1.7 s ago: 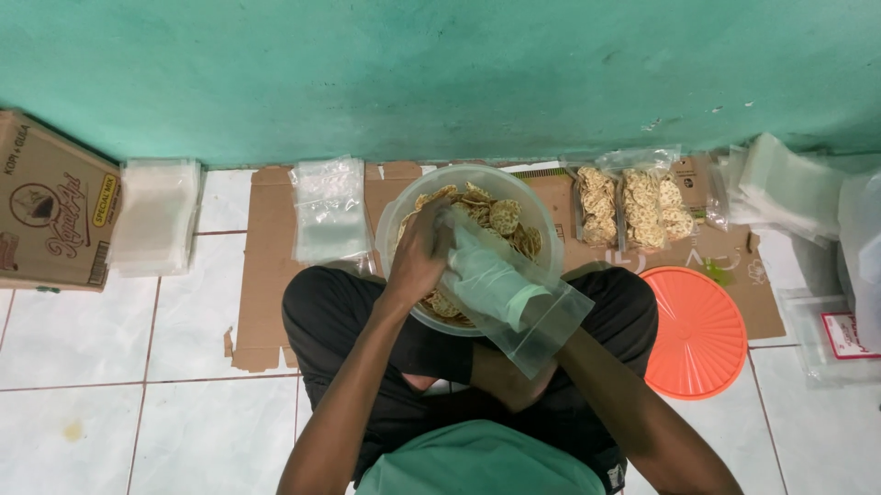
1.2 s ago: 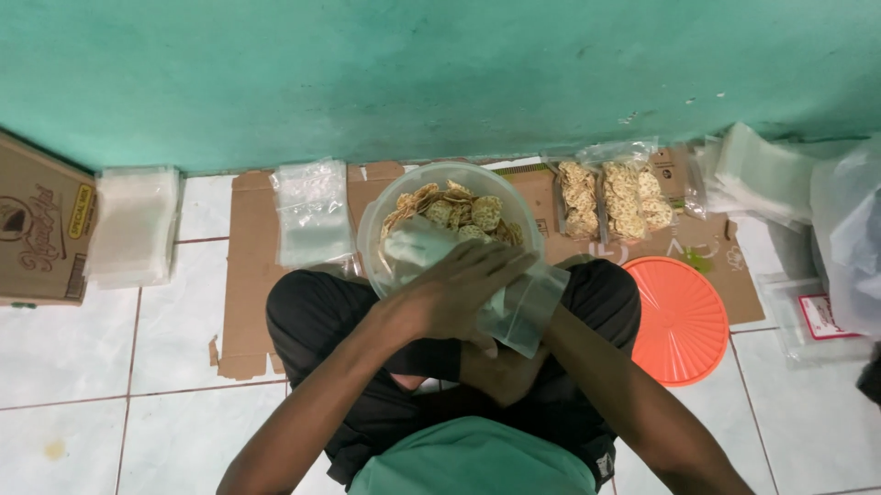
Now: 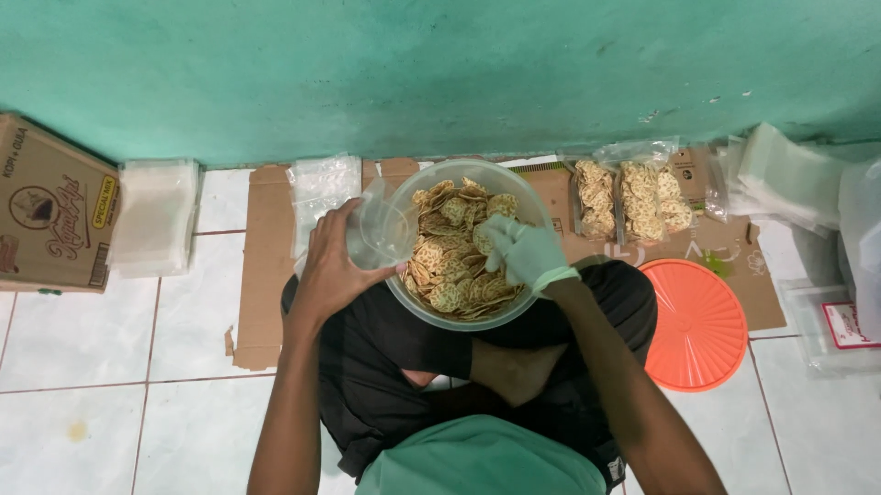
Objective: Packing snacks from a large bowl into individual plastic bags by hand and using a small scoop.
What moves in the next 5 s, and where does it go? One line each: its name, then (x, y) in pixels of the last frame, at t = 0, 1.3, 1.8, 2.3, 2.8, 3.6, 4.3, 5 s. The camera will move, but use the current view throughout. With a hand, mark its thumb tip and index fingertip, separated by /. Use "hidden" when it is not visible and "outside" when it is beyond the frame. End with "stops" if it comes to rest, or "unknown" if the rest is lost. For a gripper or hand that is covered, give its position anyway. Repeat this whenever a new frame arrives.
clear plastic bag: (369, 237) (383, 247) stops
left hand: (401, 272)/(361, 202) (408, 286)/(372, 219) (415, 283)/(375, 216) (409, 282)/(369, 218) (408, 282)/(370, 218) (410, 282)/(370, 219) (410, 280)/(369, 219) (411, 284)/(364, 214)
right hand: (492, 233)/(490, 223) (478, 220)/(483, 206) (449, 220)/(452, 204) (462, 236)/(471, 197) (486, 220)/(475, 207) (454, 274)/(464, 274) (430, 270)/(443, 264) (443, 226)/(448, 227)

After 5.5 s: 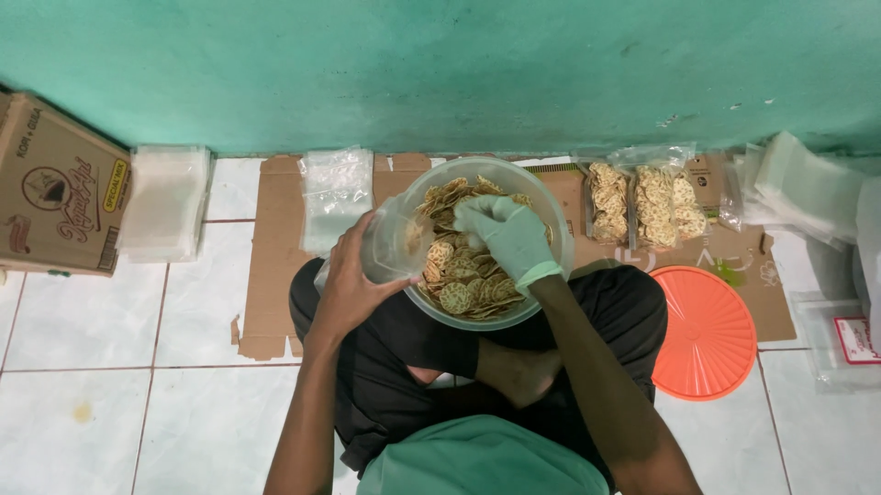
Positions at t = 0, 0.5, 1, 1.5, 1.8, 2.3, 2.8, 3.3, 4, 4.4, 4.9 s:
clear plastic bag: (388, 245) (389, 245) (398, 246) (404, 252) (401, 251) (399, 250) (399, 250) (402, 249) stops
round tempeh chip: hidden hidden (457, 234) (423, 250) hidden hidden hidden hidden hidden hidden hidden
left hand: (419, 284)/(373, 213) (423, 279)/(376, 212) (426, 283)/(384, 217) (429, 285)/(391, 219) (425, 285)/(389, 218) (421, 285)/(386, 219) (422, 285)/(385, 219) (424, 288)/(391, 222) (424, 282)/(396, 219) stops
right hand: (457, 216)/(459, 214) (439, 271)/(431, 264) (473, 236)/(470, 217) (448, 222)/(445, 206) (471, 239)/(461, 231) (448, 281)/(445, 281) (464, 260)/(463, 257) (481, 229)/(479, 217) (426, 316)/(430, 287) (425, 316)/(438, 307) (423, 330)/(435, 313)

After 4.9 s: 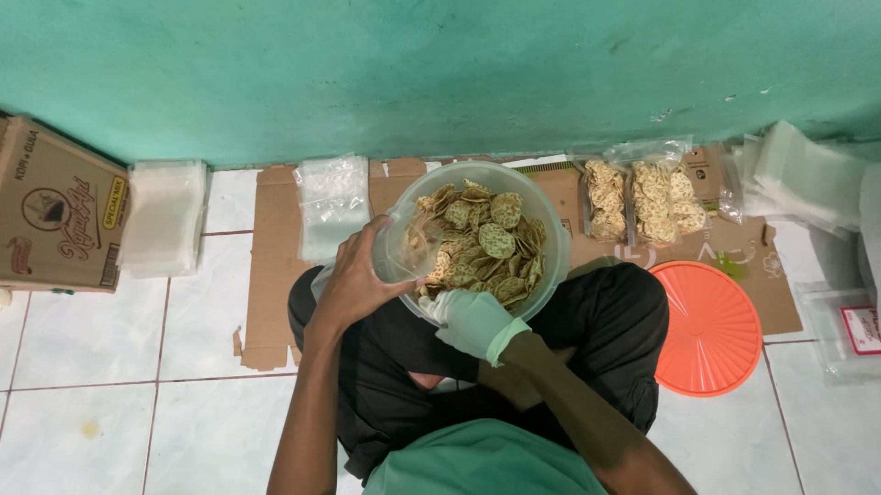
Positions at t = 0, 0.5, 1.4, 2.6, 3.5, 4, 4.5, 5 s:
right hand: (420, 335)/(432, 317) (473, 243)/(476, 219) (448, 224)/(442, 212) (478, 229)/(474, 211) (452, 231)/(443, 212) (465, 259)/(463, 247) (471, 241)/(470, 242) (482, 232)/(476, 217)

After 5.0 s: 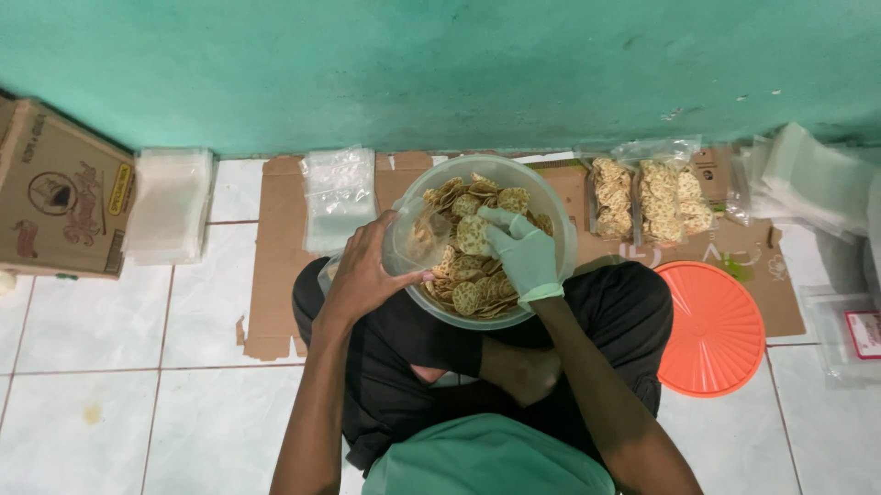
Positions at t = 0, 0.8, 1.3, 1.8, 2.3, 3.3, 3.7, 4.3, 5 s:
round tempeh chip: hidden hidden hidden hidden hidden hidden hidden (463, 253) (465, 213)
right hand: (490, 227)/(485, 213) (464, 213)/(454, 205) (468, 268)/(472, 265) (494, 244)/(489, 230) (468, 286)/(468, 280) (471, 239)/(465, 231) (467, 280)/(462, 255) (463, 259)/(462, 251) (474, 217)/(474, 192)

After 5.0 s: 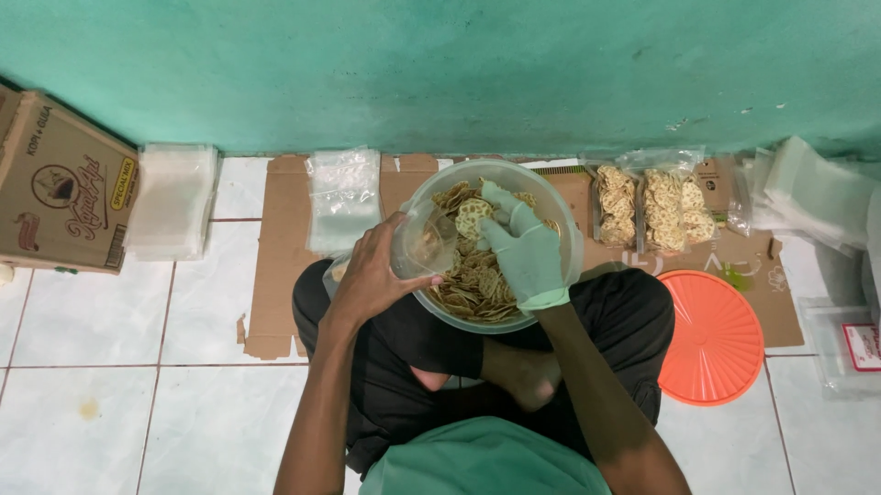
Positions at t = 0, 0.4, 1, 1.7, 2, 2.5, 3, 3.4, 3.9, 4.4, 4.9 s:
right hand: (483, 222)/(483, 196) (464, 231)/(468, 213) (491, 282)/(488, 257) (480, 289)/(473, 281) (481, 290)/(480, 285) (482, 262)/(480, 254) (464, 225)/(455, 207) (477, 257)/(470, 245) (467, 284)/(467, 267) (467, 286)/(464, 268) (462, 282)/(463, 276)

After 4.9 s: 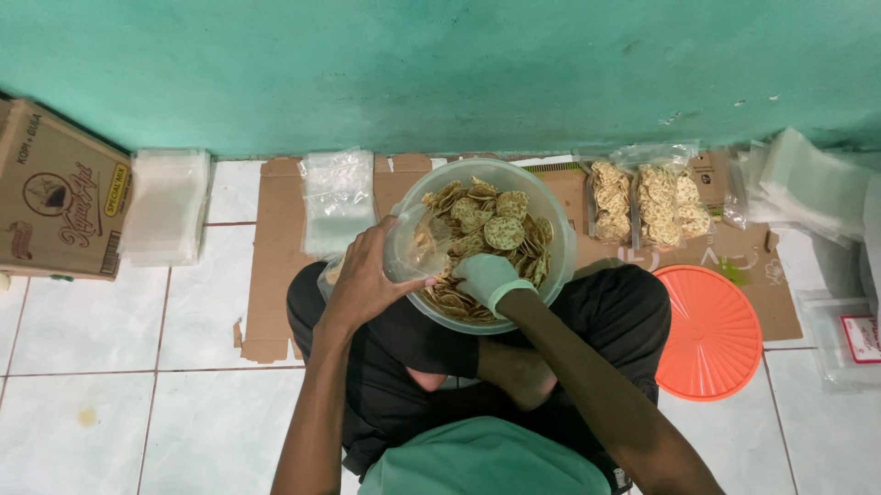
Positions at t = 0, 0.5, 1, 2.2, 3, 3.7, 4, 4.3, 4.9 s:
right hand: (457, 279)/(457, 273) (454, 270)/(458, 268) (469, 219)/(465, 207) (466, 221)/(460, 211) (439, 270)/(455, 284) (454, 250)/(459, 260) (480, 254)/(483, 265) (466, 258)/(462, 258) (453, 279)/(464, 274)

